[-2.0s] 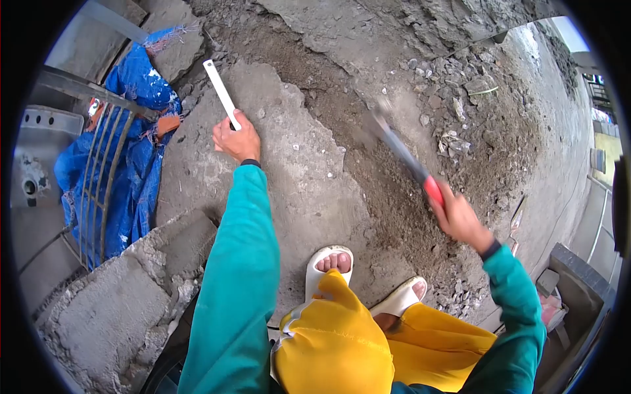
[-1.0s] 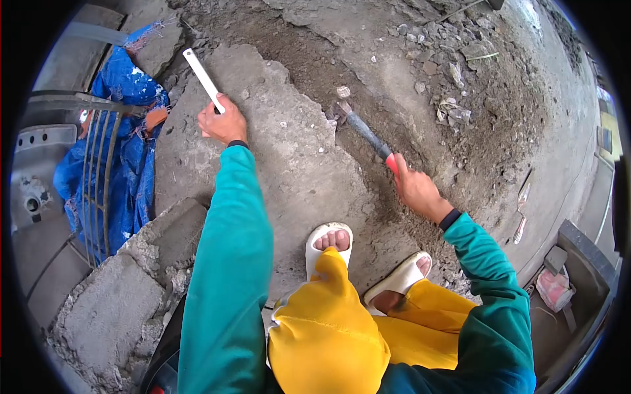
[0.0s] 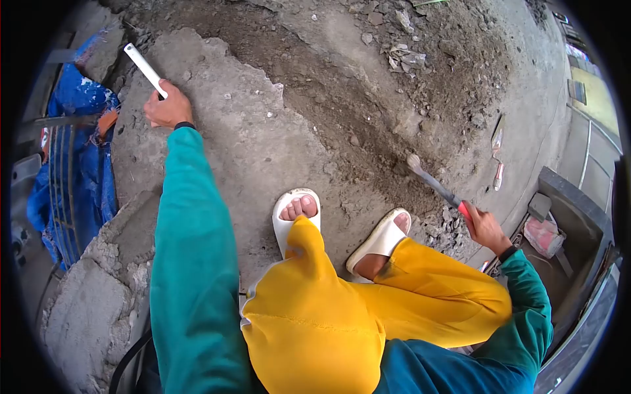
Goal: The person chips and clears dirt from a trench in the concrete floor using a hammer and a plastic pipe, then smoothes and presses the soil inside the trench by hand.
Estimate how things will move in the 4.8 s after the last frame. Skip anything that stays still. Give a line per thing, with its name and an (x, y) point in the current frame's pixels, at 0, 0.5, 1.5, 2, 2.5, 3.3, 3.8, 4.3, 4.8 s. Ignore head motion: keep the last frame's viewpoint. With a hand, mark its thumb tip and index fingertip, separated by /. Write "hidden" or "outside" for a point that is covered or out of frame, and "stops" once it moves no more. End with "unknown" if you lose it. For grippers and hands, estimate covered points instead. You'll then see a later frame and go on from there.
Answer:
claw hammer with red and black handle: (449, 196) (340, 89) (335, 69) (339, 58) (381, 116) (418, 73) (397, 59) (396, 54) (385, 96)
white plastic pipe piece: (147, 71) (146, 71) (146, 70) (147, 71) (158, 61) (309, 66) (309, 66) (311, 65) (321, 124)
left hand: (165, 80)/(160, 89) (164, 81)/(160, 89) (164, 80)/(159, 89) (163, 81)/(160, 88) (180, 77)/(183, 80) (298, 98)/(289, 88) (296, 95)/(289, 88) (296, 93)/(288, 88) (310, 148)/(303, 144)
right hand: (467, 221)/(464, 200) (380, 121)/(378, 109) (359, 107)/(365, 93) (362, 108)/(371, 91) (401, 155)/(407, 138) (415, 108)/(429, 91) (386, 90)/(399, 80) (381, 88)/(395, 82) (384, 118)/(394, 111)

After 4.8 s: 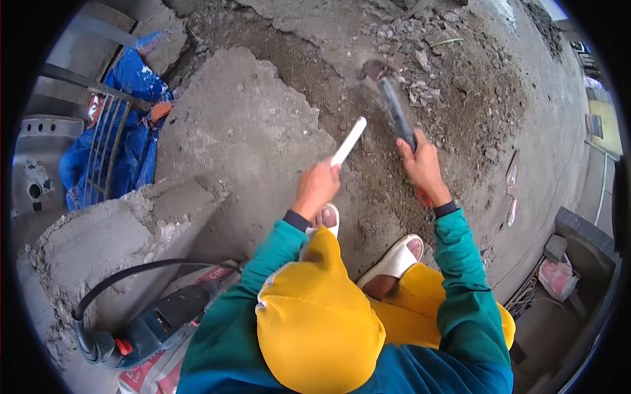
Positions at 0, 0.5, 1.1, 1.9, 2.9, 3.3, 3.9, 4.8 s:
claw hammer with red and black handle: (401, 123) (412, 112) (428, 112) (432, 110) (417, 118) (414, 122) (322, 82) (364, 108)
white plastic pipe piece: (348, 144) (382, 166) (391, 167) (322, 85) (343, 138) (332, 121) (207, 113) (207, 114)
left hand: (336, 163)/(331, 160) (369, 185)/(364, 184) (379, 186)/(374, 186) (325, 112)/(320, 115) (336, 155)/(324, 155) (327, 124)/(322, 136) (227, 125)/(237, 125) (226, 124)/(235, 124)
right hand: (400, 141)/(409, 137) (411, 136)/(419, 131) (426, 130)/(428, 129) (433, 132)/(435, 130) (422, 140)/(427, 131) (421, 139)/(428, 130) (339, 105)/(345, 95) (383, 138)/(387, 128)

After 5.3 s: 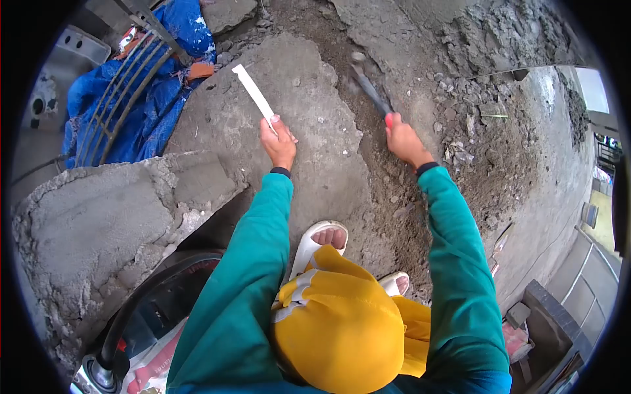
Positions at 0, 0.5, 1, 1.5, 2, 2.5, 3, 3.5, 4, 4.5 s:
claw hammer with red and black handle: (379, 101) (382, 70) (418, 187) (437, 233) (460, 247) (466, 231) (467, 238) (479, 232) (473, 237) (471, 202)
white plastic pipe piece: (256, 97) (259, 96) (261, 97) (350, 71) (356, 77) (371, 126) (376, 107) (379, 128) (401, 182) (383, 113)
left hand: (275, 115)/(280, 118) (276, 115)/(281, 119) (280, 114)/(283, 116) (355, 88)/(348, 91) (364, 100)/(358, 102) (369, 148)/(366, 153) (378, 134)/(367, 126) (380, 154)/(379, 158) (395, 197)/(386, 195) (381, 134)/(374, 130)
right hand: (386, 120)/(394, 112) (383, 108)/(393, 100) (429, 217)/(433, 205) (449, 268)/(448, 258) (463, 281)/(463, 274) (467, 265)/(469, 262) (467, 270)/(469, 265) (477, 266)/(479, 260) (473, 271)/(475, 262) (466, 226)/(471, 220)

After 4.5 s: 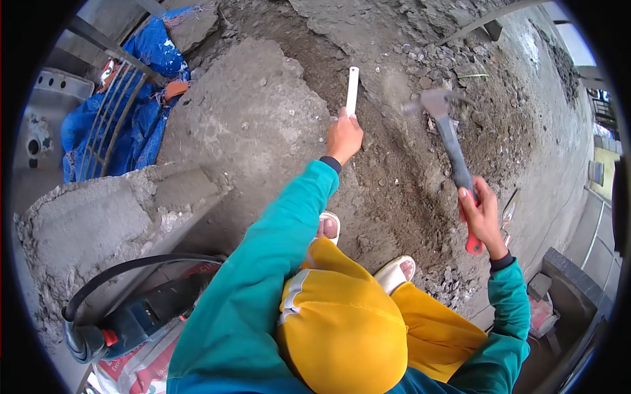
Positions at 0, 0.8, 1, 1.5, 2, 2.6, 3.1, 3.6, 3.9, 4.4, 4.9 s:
claw hammer with red and black handle: (458, 165) (371, 66) (359, 34) (393, 68) (418, 64) (434, 113) (431, 117) (413, 97) (399, 126) (403, 125) (438, 135)
white plastic pipe piece: (352, 94) (343, 84) (344, 80) (345, 88) (389, 169) (370, 162) (375, 163) (367, 116) (371, 124) (368, 126) (345, 89)
left hand: (353, 115)/(347, 113) (347, 99)/(343, 104) (349, 98)/(344, 105) (350, 108)/(345, 116) (362, 150)/(353, 150) (365, 176)/(357, 176) (370, 178)/(360, 177) (365, 140)/(356, 142) (366, 140)/(356, 141) (367, 149)/(357, 149) (353, 118)/(345, 126)
right hand: (457, 193)/(462, 186) (382, 72)/(371, 51) (373, 58)/(362, 35) (410, 82)/(393, 61) (429, 78)/(419, 53) (443, 131)/(440, 105) (440, 137)/(438, 110) (424, 123)/(427, 94) (408, 138)/(409, 111) (415, 137)/(416, 111) (445, 155)/(447, 129)

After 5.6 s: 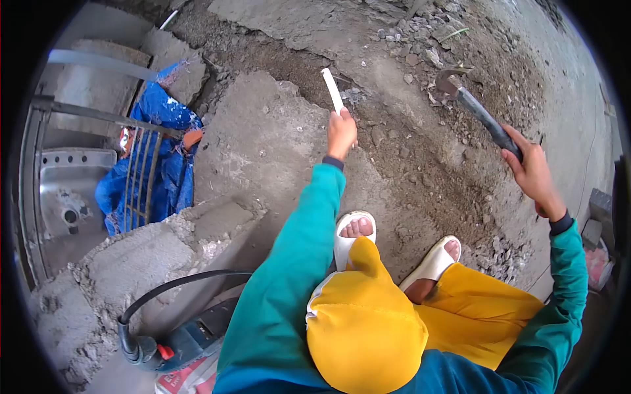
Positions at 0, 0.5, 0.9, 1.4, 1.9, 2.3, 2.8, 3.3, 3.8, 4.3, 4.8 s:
claw hammer with red and black handle: (496, 130) (509, 159) (511, 158) (496, 152) (485, 146) (389, 120) (333, 101) (457, 199) (376, 114) (478, 214) (525, 218)
white plastic pipe piece: (334, 94) (402, 174) (381, 136) (351, 109) (405, 189) (278, 154) (266, 147) (267, 150) (269, 152) (277, 149) (467, 172)
left hand: (347, 113)/(348, 124) (394, 188)/(384, 193) (389, 157)/(387, 170) (357, 135)/(349, 143) (396, 210)/(386, 217) (300, 170)/(307, 178) (290, 165)/(298, 172) (289, 162)/(298, 170) (288, 162)/(296, 170) (303, 167)/(309, 170) (442, 195)/(446, 172)
right hand: (508, 153)/(506, 127) (517, 182)/(517, 160) (515, 178)/(514, 155) (507, 175)/(505, 151) (495, 165)/(492, 143) (404, 148)/(407, 138) (353, 117)/(353, 103) (476, 207)/(470, 188) (400, 134)/(399, 116) (499, 226)/(496, 211) (518, 228)/(521, 227)

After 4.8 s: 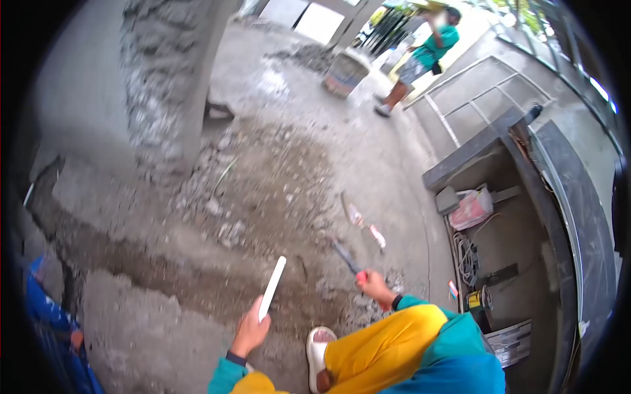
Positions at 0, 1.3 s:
claw hammer with red and black handle: (356, 271) (360, 250)
white plastic pipe piece: (271, 289) (372, 222)
left hand: (266, 316)/(260, 297) (204, 369)/(215, 371)
right hand: (359, 280)/(362, 277) (309, 252)/(304, 235)

